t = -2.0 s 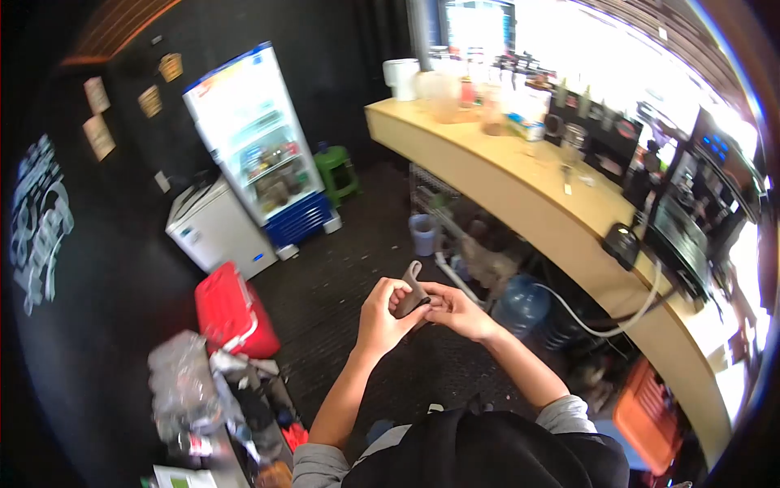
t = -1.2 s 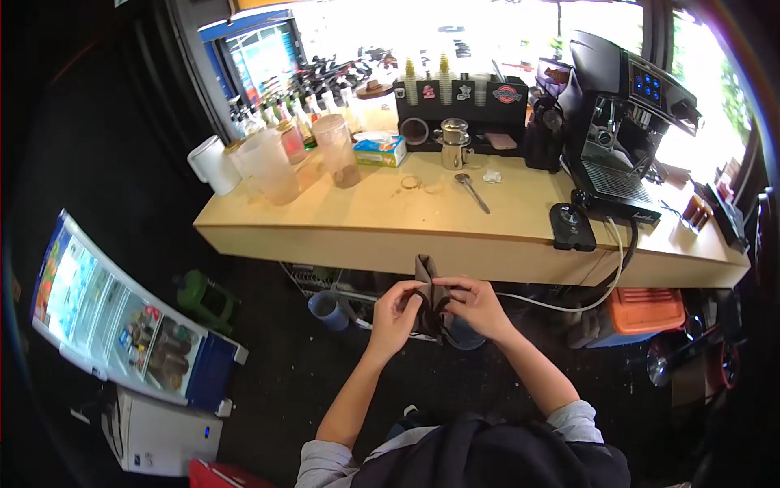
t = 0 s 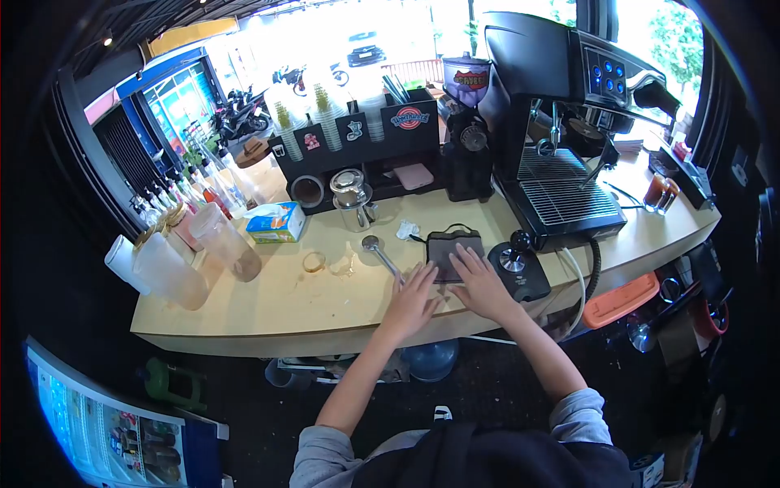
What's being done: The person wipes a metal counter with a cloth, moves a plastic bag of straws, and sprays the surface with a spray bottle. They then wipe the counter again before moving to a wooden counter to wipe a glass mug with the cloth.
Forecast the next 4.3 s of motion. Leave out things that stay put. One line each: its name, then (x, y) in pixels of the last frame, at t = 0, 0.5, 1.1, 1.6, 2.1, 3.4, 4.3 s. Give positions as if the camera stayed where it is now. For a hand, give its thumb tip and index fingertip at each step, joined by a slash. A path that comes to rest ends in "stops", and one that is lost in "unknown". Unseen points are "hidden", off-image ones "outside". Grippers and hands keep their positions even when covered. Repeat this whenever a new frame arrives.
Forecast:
left hand: (434, 294)/(434, 268) (397, 346)/(397, 347) (402, 409)/(399, 402) (482, 431)/(482, 424) (571, 460)/(572, 454) unknown
right hand: (452, 285)/(454, 254) (473, 352)/(472, 357) unknown

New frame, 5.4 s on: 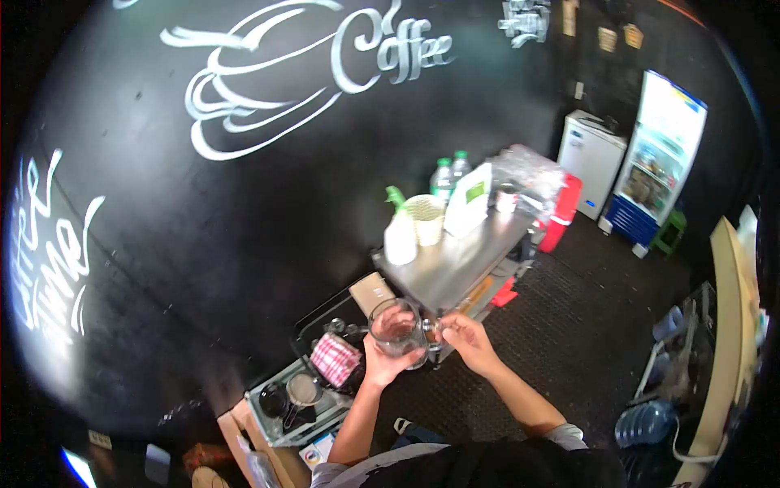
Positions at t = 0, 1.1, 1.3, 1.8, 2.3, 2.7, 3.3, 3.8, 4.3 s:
clear glass mug: (399, 331) (699, 301) (708, 295) (735, 304) (750, 321) (757, 306) (759, 294) (757, 284) (756, 280)
left hand: (424, 349)/(399, 303) (689, 326)/(701, 295) (702, 315)/(709, 295) (734, 308)/(741, 304) (750, 307)/(751, 306) (758, 298)/(755, 301) (760, 285)/(756, 288) (756, 275)/(753, 278) (755, 270)/(752, 272)
right hand: (441, 333)/(436, 325) (710, 311)/(702, 318) (710, 306)/(706, 306) (729, 311)/(739, 311) (744, 320)/(751, 331) unknown

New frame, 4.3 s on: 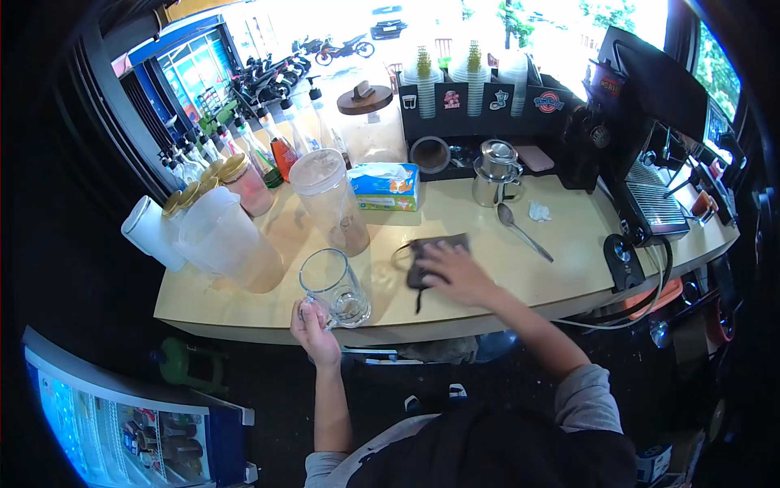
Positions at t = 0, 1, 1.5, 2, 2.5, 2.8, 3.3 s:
dark grey cloth: (436, 260) (499, 264) (504, 292) (531, 296) (599, 239) (589, 257) (589, 257)
clear glass mug: (335, 288) (352, 289) (414, 261) (469, 243) (457, 246) stops
crumpled white tissue: (539, 212) (539, 212) (539, 212) (539, 212) (539, 212) (539, 212) (558, 188)
left hand: (303, 298)/(314, 314) (317, 297)/(328, 316) (375, 257)/(381, 280) (440, 227)/(441, 249) (428, 233)/(425, 253) (426, 247)/(416, 238) (426, 267)/(402, 254)
right hand: (427, 280)/(421, 259) (482, 275)/(482, 252) (496, 317)/(490, 293) (534, 315)/(526, 295) (603, 250)/(607, 230) (559, 221)/(566, 205) (563, 193)/(564, 177)

